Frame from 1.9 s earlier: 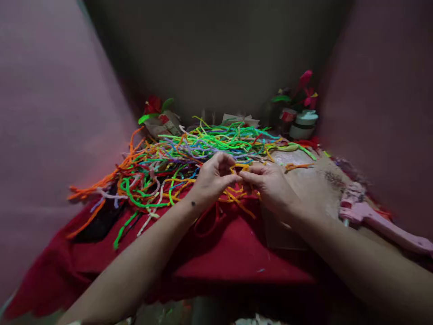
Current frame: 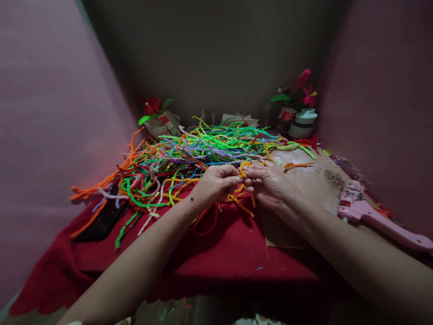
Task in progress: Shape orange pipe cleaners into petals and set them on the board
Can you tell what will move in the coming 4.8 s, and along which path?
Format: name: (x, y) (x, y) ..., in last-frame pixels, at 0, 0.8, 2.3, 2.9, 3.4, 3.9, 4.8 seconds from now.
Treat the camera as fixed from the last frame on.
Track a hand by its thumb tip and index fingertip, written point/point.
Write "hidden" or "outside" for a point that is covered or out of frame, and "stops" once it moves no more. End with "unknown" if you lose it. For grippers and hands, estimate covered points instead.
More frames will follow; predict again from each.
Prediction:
orange pipe cleaner: (243, 171) (241, 173) (233, 154) (238, 157) (240, 158) (244, 165) (243, 168)
left hand: (244, 181)/(240, 184) (242, 189)/(238, 193) (230, 166)/(228, 167) (234, 174)/(235, 169) (237, 171)/(239, 168) (243, 181)/(242, 183) (237, 176)/(238, 174)
right hand: (243, 171)/(246, 170) (242, 169)/(247, 171) (239, 169)/(241, 175) (247, 163)/(249, 164) (238, 170)/(239, 172) stops

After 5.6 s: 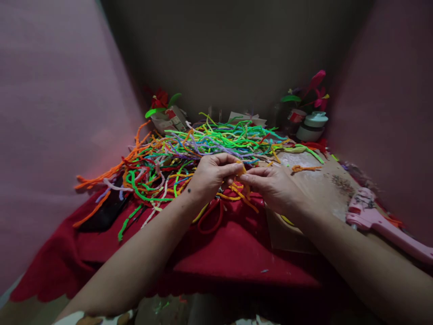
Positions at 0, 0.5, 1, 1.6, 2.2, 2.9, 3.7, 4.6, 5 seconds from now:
orange pipe cleaner: (242, 169) (243, 168) (239, 166) (240, 171) (243, 172) (243, 177) (261, 162) (257, 164) (257, 161)
left hand: (245, 167)/(243, 171) (251, 172)/(248, 177) (249, 168)/(238, 180) (249, 169)/(238, 178) (247, 166)/(236, 173) (242, 164)/(238, 171) (222, 174)/(223, 178) (264, 181)/(263, 186) (260, 178)/(251, 176)
right hand: (241, 179)/(240, 184) (242, 176)/(245, 186) (244, 179)/(243, 183) (243, 176)/(244, 181) (240, 181)/(245, 189) (238, 183)/(248, 191) (254, 167)/(261, 176) (252, 168)/(257, 175) (255, 166)/(257, 174)

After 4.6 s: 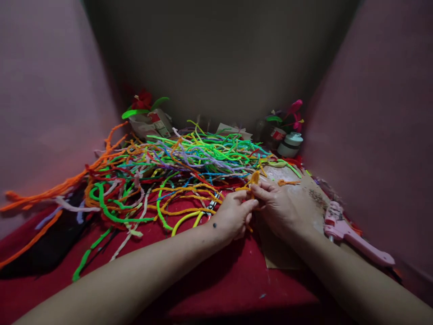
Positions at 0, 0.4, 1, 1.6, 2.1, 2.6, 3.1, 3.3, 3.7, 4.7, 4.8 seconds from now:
orange pipe cleaner: (254, 181) (253, 178) (245, 185) (238, 190) (237, 196) (236, 192) (240, 193) (242, 195) (242, 197) (251, 201) (248, 202)
left hand: (261, 199)/(260, 204) (258, 196)/(246, 192) (246, 189)/(243, 190) (241, 200)/(241, 194) (237, 204)/(235, 201) (243, 199)/(238, 199) (244, 196)/(246, 195) (243, 193)/(241, 198) (244, 192)/(241, 196) (247, 193)/(249, 198) (244, 193)/(246, 198)
right hand: (251, 186)/(254, 192) (253, 183)/(253, 191) (246, 193)/(247, 201) (240, 199)/(239, 204) (238, 203)/(235, 205) (238, 198)/(242, 204) (240, 206)/(245, 207) (239, 208)/(243, 210) (240, 208)/(238, 204) (248, 212)/(260, 217) (246, 212)/(257, 217)

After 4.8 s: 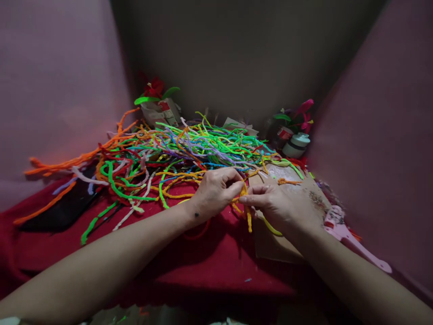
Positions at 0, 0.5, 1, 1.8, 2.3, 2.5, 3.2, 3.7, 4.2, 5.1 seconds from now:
orange pipe cleaner: (244, 191) (249, 182) (247, 185) (248, 193) (247, 194) (244, 195) (245, 195) (249, 186) stops
left hand: (241, 183)/(243, 188) (244, 187)/(240, 191) (245, 183)/(245, 185) (236, 183)/(236, 186) (244, 171)/(241, 178) (245, 180)/(241, 184) (238, 171)/(231, 177) (243, 191)/(244, 186) (241, 189)/(243, 190) (252, 199)/(247, 199)
right hand: (241, 201)/(251, 207) (249, 189)/(252, 192) (246, 192)/(251, 196) (253, 200)/(254, 202) (251, 202)/(255, 205) (249, 204)/(253, 208) (248, 202)/(257, 206) (249, 195)/(253, 190) (249, 195)/(251, 193) (251, 190)/(253, 192)

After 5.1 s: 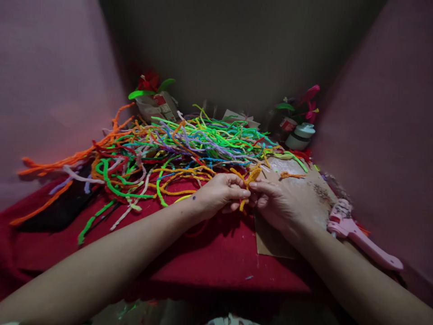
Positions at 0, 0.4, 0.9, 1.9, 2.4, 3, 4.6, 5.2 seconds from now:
orange pipe cleaner: (248, 181) (249, 182) (249, 183) (259, 186) (260, 184) (260, 183) (299, 182) (293, 186)
left hand: (252, 194)/(246, 195) (248, 192)/(243, 194) (248, 189)/(248, 184) (247, 193)/(242, 199) (239, 169)/(237, 166) (252, 195)/(244, 205) (278, 174)/(276, 178) (239, 170)/(236, 172)
right hand: (251, 186)/(253, 187) (249, 184)/(248, 187) (247, 188)/(246, 192) (249, 193)/(251, 198) (254, 187)/(258, 192) (251, 189)/(254, 195) (263, 201)/(250, 208) (287, 169)/(281, 164)

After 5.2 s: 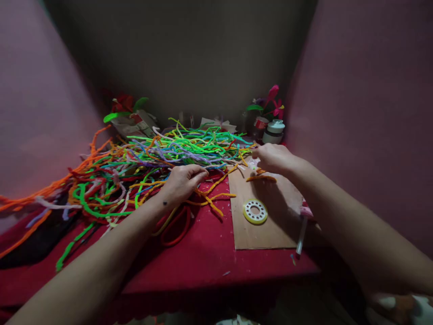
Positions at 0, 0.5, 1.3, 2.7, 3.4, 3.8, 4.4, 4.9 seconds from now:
orange pipe cleaner: (206, 199) (206, 199) (195, 189) (170, 169) (171, 172) (173, 168) (175, 170) (180, 171)
left hand: (210, 175)/(209, 177) (195, 190)/(199, 191) (196, 184)/(195, 188) (190, 168)/(196, 168) (172, 156)/(175, 159) (170, 154)/(170, 160) (160, 150)/(160, 159) (161, 153)/(159, 161)
right hand: (259, 167)/(254, 162) (259, 157)/(255, 154) (226, 181)/(224, 186) (229, 182)/(223, 179) (223, 178)/(221, 182) (226, 174)/(226, 177) (234, 176)/(234, 178) (237, 180)/(239, 186)

